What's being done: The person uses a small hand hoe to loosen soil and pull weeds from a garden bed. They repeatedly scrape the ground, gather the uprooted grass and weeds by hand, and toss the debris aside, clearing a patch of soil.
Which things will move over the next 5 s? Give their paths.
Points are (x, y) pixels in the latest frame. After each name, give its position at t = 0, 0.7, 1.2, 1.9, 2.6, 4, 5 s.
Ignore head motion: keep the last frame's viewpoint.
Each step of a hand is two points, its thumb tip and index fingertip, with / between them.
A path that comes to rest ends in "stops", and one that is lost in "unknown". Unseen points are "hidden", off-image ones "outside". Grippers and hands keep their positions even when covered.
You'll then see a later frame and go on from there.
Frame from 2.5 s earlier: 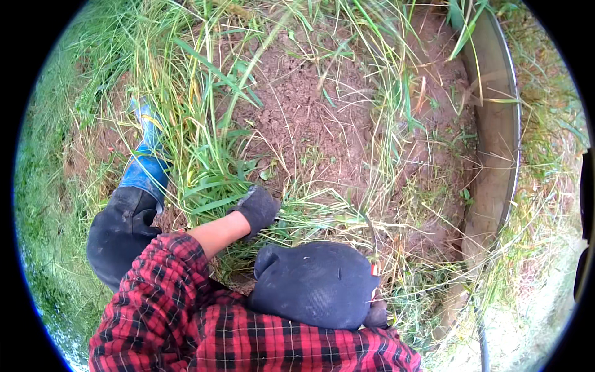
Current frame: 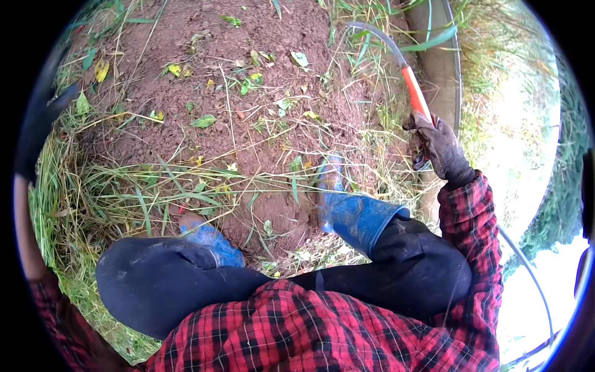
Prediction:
sickle with orange handle: (406, 72) (377, 77) (373, 87) (328, 55) (306, 75) (353, 171) hidden
large bundle of cut grass: (58, 209) (58, 209) (58, 209) (58, 209) (49, 266) (81, 261) (81, 261)
handful of long grass stalks: (163, 179) (220, 129) (104, 230) hidden hidden hidden hidden
left hand: (126, 82)/(128, 31) (202, 123)/(195, 118) (66, 261)/(63, 260) (68, 273)/(46, 268) (93, 280)/(92, 279) (172, 256)/(163, 254) unknown
right hand: (419, 115)/(414, 126) (393, 122)/(389, 131) (387, 129)/(385, 140) (361, 102)/(359, 108) (344, 122)/(341, 125) (405, 276)/(382, 260) unknown

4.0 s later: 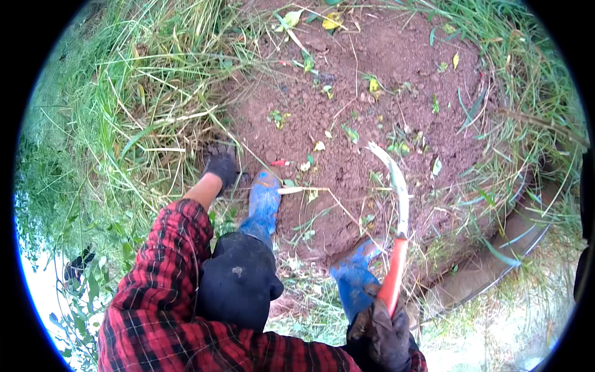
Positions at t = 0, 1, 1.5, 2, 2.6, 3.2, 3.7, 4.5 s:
sickle with orange handle: (401, 240) hidden hidden hidden outside outside hidden hidden

